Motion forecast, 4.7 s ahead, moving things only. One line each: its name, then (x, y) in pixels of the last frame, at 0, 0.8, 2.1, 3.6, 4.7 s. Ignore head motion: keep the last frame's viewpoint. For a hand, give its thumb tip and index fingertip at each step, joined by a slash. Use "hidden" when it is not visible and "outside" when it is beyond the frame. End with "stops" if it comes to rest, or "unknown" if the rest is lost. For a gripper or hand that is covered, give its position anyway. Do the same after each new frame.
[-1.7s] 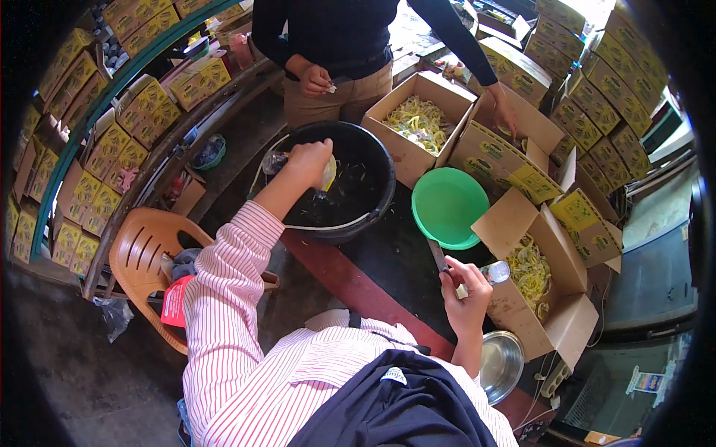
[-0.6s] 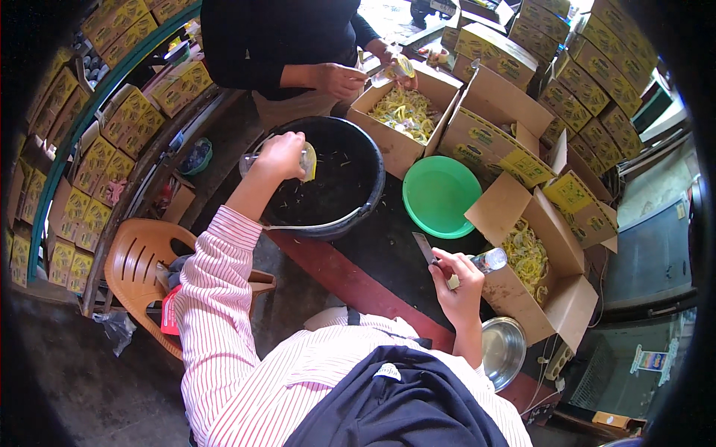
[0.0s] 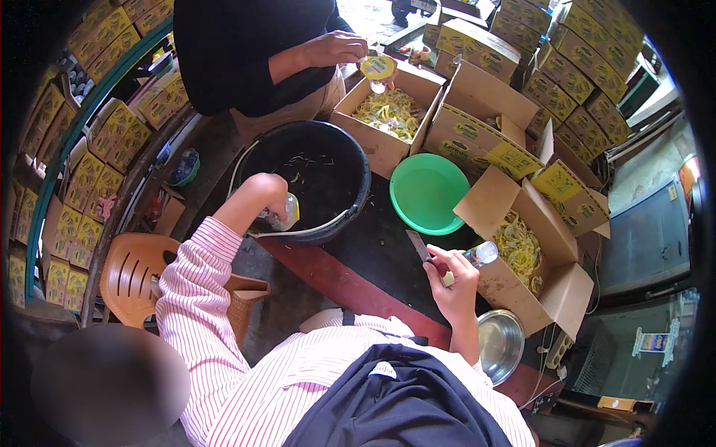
clear plastic cup with yellow lid: (285, 210) (288, 202) (360, 195) (400, 234) (394, 216)
small metal cutter blade: (421, 247) (424, 247) (428, 225) (420, 222) (435, 214)
left hand: (283, 222)/(269, 204) (282, 222)/(272, 202) (372, 217)/(339, 173) (412, 261)/(405, 212) (414, 241)/(379, 194)
right hand: (428, 265)/(430, 247) (433, 264)/(434, 246) (441, 241)/(445, 221) (440, 233)/(433, 221) (432, 232)/(441, 229)

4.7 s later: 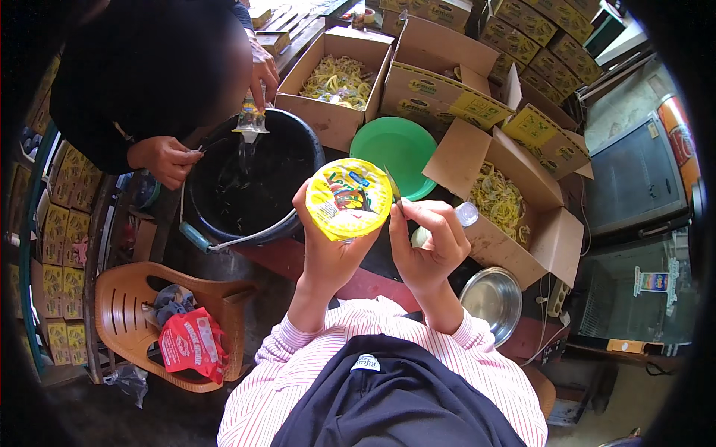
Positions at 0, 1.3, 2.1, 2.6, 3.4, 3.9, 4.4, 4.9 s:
clear plastic cup with yellow lid: (349, 200) (357, 212) (369, 221) (363, 216) (367, 225) stops
small metal cutter blade: (395, 189) (404, 204) (388, 209) (407, 188) (381, 210) (405, 198) stops
left hand: (379, 222)/(326, 179) (386, 238)/(338, 187) (391, 252)/(350, 194) (387, 248)/(344, 190) (389, 259)/(349, 196) (386, 268)/(348, 197) (382, 271)/(356, 202) (388, 261)/(357, 194)
right hand: (396, 210)/(404, 206) (409, 216)/(415, 211) (414, 223)/(412, 212) (407, 214)/(414, 203) (412, 232)/(406, 216) (408, 219)/(415, 210) stops

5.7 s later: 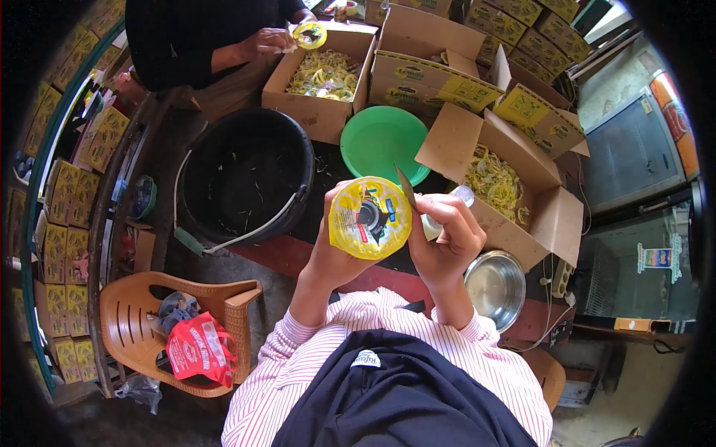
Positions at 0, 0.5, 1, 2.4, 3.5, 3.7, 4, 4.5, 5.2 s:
clear plastic cup with yellow lid: (369, 218) (375, 222) (445, 266) (463, 297) (535, 220) (529, 212) (535, 206) (522, 186) (522, 192)
small metal cutter blade: (407, 188) (433, 200) (498, 247) (510, 277) (568, 223) (566, 213) (566, 196) (546, 190) (545, 186)
left hand: (396, 244)/(363, 188) (400, 253)/(373, 186) (460, 296)/(457, 237) (470, 327)/(484, 273) (541, 253)/(547, 221) (535, 243)/(542, 218) (537, 233)/(542, 201) (527, 203)/(528, 188) (528, 213)/(530, 189)
right hand: (407, 209)/(415, 200) (427, 224)/(439, 217) (490, 264)/(505, 266) (503, 292)/(516, 290) (561, 235)/(571, 235) (559, 226)/(569, 224) (558, 211)/(567, 208) (543, 200)/(550, 199) (543, 197)/(550, 195)

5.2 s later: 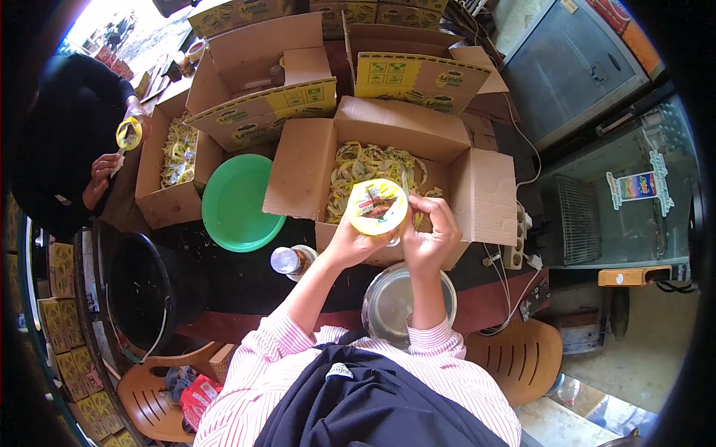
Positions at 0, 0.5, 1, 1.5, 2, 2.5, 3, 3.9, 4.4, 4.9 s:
small metal cutter blade: (405, 188) (403, 188) (402, 187) (403, 190) (407, 187) (400, 204) (398, 203) (398, 192) stops
right hand: (407, 203)/(413, 199) (404, 205)/(411, 203) (406, 207)/(411, 203) (406, 209)/(410, 203) (410, 206)/(414, 199) (404, 215)/(406, 212) (399, 214)/(402, 211) (399, 210)/(404, 207) (402, 211)/(405, 207) (405, 206)/(405, 197)

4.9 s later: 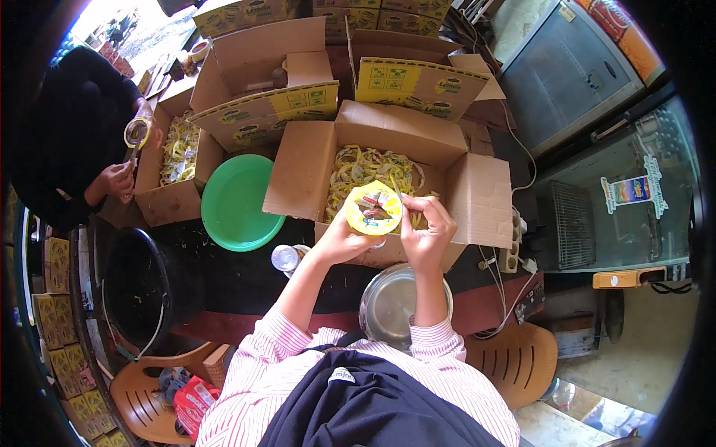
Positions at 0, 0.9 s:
clear plastic cup with yellow lid: (373, 209) (362, 197)
left hand: (387, 238)/(381, 196) (381, 219)/(358, 181)

